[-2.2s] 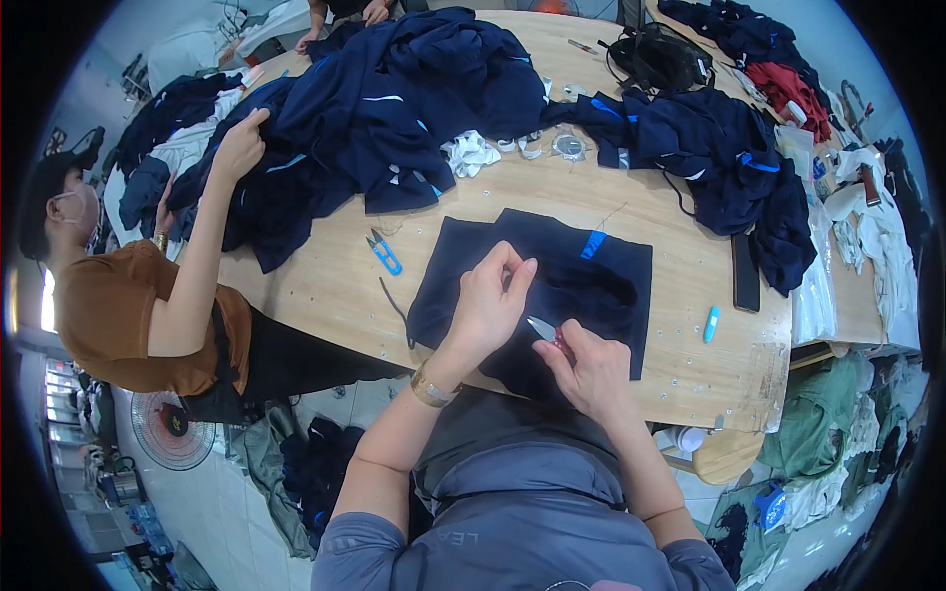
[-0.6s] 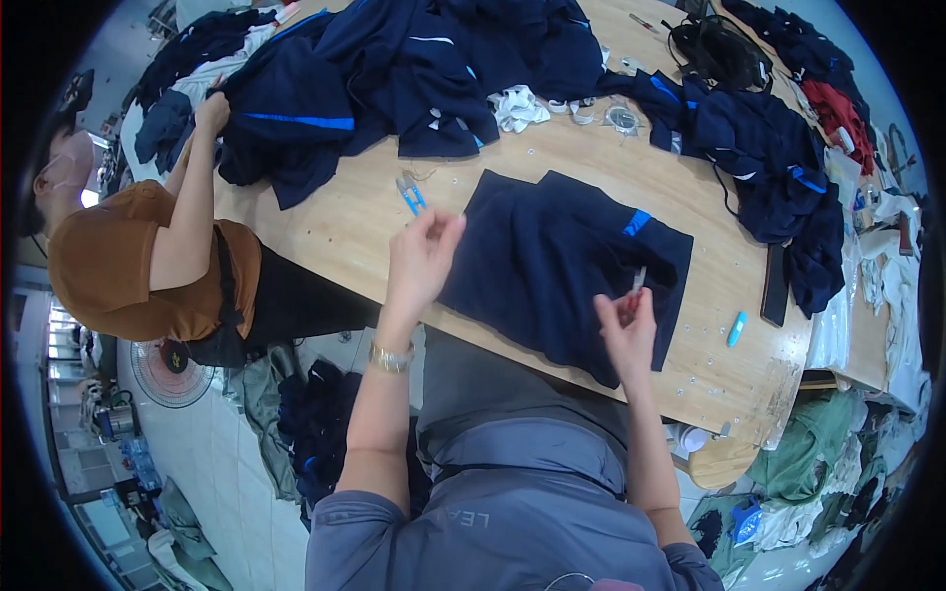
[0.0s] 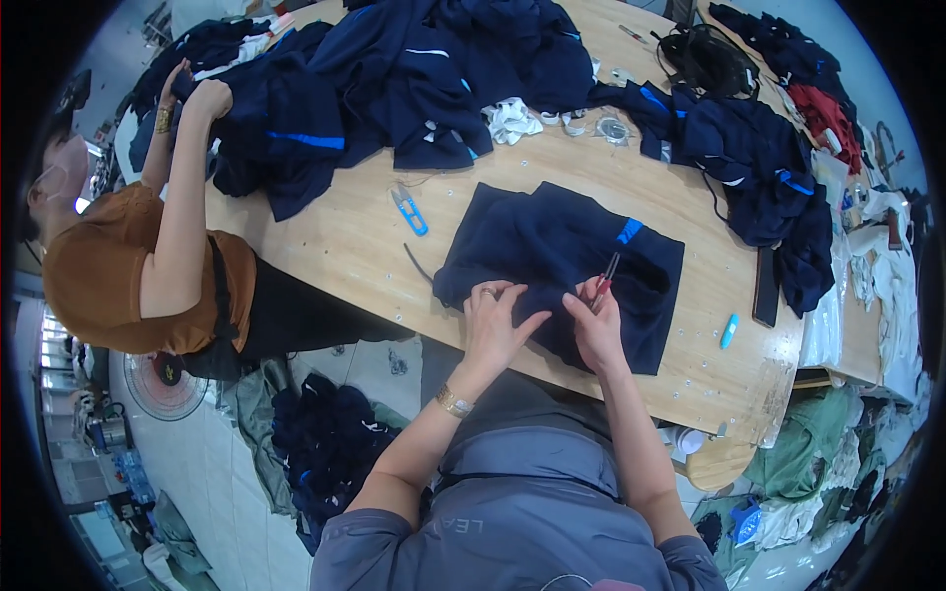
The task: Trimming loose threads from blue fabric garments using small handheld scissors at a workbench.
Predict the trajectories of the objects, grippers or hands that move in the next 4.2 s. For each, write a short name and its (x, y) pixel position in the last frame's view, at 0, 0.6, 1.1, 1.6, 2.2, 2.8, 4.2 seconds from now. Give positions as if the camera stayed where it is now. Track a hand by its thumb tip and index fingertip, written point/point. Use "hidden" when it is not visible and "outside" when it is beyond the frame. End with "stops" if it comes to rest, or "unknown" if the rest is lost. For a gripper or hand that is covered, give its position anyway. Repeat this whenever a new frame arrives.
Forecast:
navy shorts with blue stripes and drawstring: (559, 273) (581, 269) (583, 267) (585, 265) (579, 273) (583, 278) (555, 292)
red-handled thread snips: (605, 282) (631, 282) (598, 312) (589, 311) (687, 286) (661, 300) (702, 304)
left hand: (541, 315)/(520, 288) (565, 305)/(567, 288) (552, 299)/(550, 283) (550, 300)/(552, 282) (493, 269)/(485, 249) (598, 278)/(587, 259) (523, 298)/(532, 283)
right hand: (565, 298)/(589, 298) (583, 288)/(609, 293) (580, 317)/(608, 325) (570, 321)/(604, 328) (669, 288)/(676, 307) (644, 311)/(657, 310) (679, 294)/(689, 305)

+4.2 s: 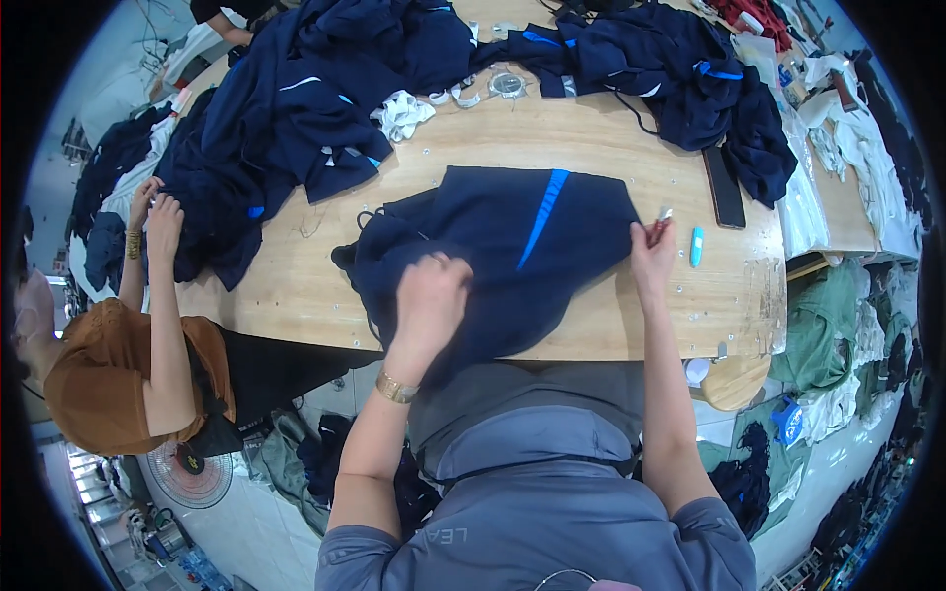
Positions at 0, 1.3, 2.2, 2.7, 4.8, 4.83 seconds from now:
navy shorts with blue stripes and drawstring: (495, 266) (486, 269) (486, 254) (456, 281) (470, 280) (471, 280)
red-handled thread snips: (659, 226) (656, 243) (576, 155) (618, 194) (557, 223) (567, 211)
left hand: (460, 284)/(462, 266) (414, 344)/(405, 336) (483, 249)/(467, 250) (532, 241)/(527, 241) (507, 209)/(503, 215) (507, 208)/(503, 214)
right hand: (631, 224)/(647, 232) (641, 245)/(652, 245) (566, 171)/(576, 158) (563, 228)/(600, 212) (544, 242)/(576, 234) (548, 235)/(576, 228)

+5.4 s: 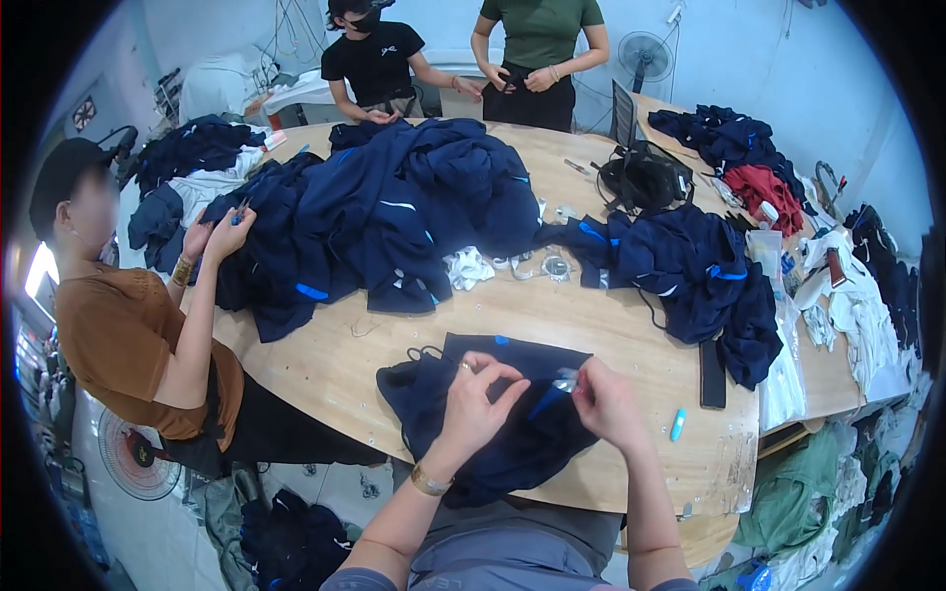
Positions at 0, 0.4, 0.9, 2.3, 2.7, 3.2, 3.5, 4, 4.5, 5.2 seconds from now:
red-handled thread snips: (571, 386) (517, 446) (604, 417) (563, 410) (563, 410) (580, 403) (621, 401) (652, 406) (577, 420) (541, 490)
left hand: (522, 384)/(511, 379) (524, 402)/(536, 410) (499, 363)/(520, 359) (522, 399)/(522, 382) (527, 405)/(522, 382) (541, 420)/(542, 393) (505, 391)/(517, 392) (502, 393)/(519, 400) (501, 392)/(529, 393) (537, 385)/(523, 371)
right hand: (573, 391)/(585, 383) (536, 437)/(538, 434) (571, 420)/(584, 422) (547, 419)/(568, 424) (548, 418)/(570, 422) (547, 402)/(555, 399) (597, 393)/(593, 396) (628, 390)/(626, 396) (558, 412)/(562, 397) (527, 500)/(523, 490)

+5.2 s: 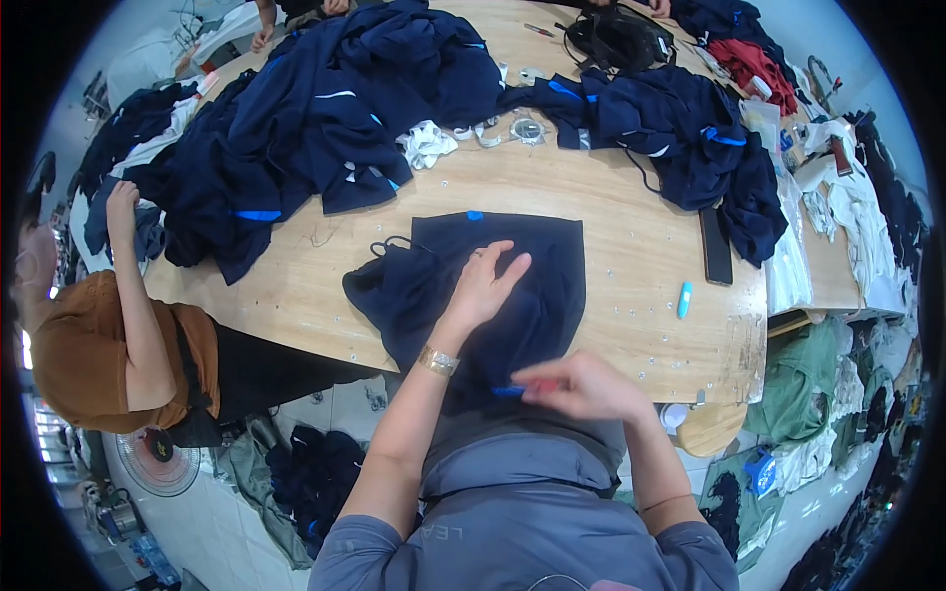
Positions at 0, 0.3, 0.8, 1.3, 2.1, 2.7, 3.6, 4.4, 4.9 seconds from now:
red-handled thread snips: (544, 386) (589, 267) (567, 245) (575, 302) (559, 304) (560, 307) (556, 304) (591, 279) (554, 307)
left hand: (526, 261)/(509, 246) (522, 290)/(517, 279) (548, 282)/(558, 289) (495, 278)/(498, 274) (507, 295)/(505, 277) (509, 293)/(507, 276) (503, 288)/(505, 277) (507, 291)/(508, 272) (502, 295)/(503, 279)
right hand: (530, 399)/(524, 386) (568, 274)/(578, 269) (551, 249)/(558, 246) (556, 305)/(559, 301) (540, 311)/(568, 310) (539, 315)/(570, 312) (536, 311)/(567, 311) (567, 280)/(575, 275) (535, 317)/(558, 314)

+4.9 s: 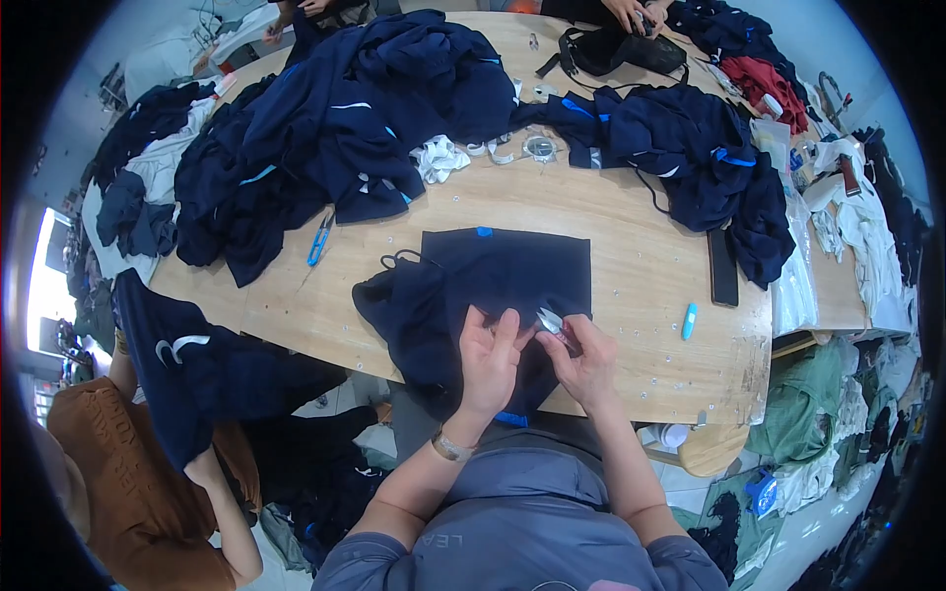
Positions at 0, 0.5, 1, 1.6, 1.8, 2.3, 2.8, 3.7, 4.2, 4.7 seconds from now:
red-handled thread snips: (557, 327) (564, 325) (564, 328) (638, 273) (618, 279) (577, 317) (570, 319) (574, 317) (564, 321) (565, 321)
left hand: (506, 314)/(508, 298) (518, 322)/(514, 303) (514, 312)/(524, 305) (530, 314)/(537, 308) (514, 293)/(523, 296) (493, 282)/(519, 285) (497, 285)/(507, 300) (515, 298)/(517, 310) (503, 293)/(509, 296) (515, 305)/(517, 306)
right hand: (538, 335)/(561, 333) (546, 330)/(568, 334) (540, 326)/(564, 316) (595, 290)/(616, 292) (576, 293)/(599, 295) (555, 324)/(585, 324) (547, 327)/(580, 327) (551, 327)/(584, 332) (543, 330)/(574, 332) (544, 330)/(575, 336)

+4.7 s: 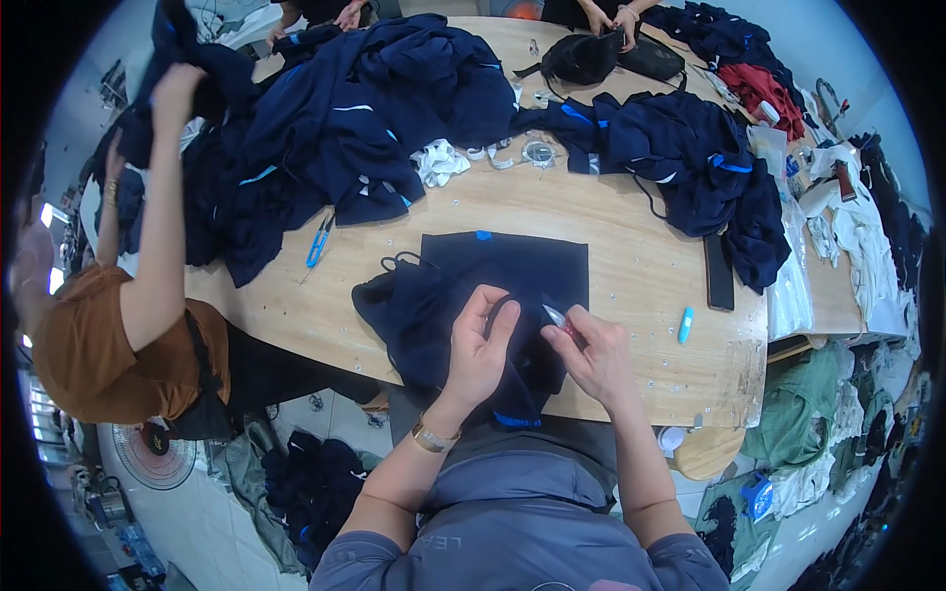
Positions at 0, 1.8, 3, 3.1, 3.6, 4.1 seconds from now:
red-handled thread snips: (563, 324) (565, 324) (565, 323) (568, 318) (606, 258) (615, 277)
right hand: (543, 332)/(574, 339) (543, 332)/(578, 339) (544, 328)/(575, 335) (548, 324)/(578, 333) (582, 262)/(599, 267) (582, 278)/(597, 281)

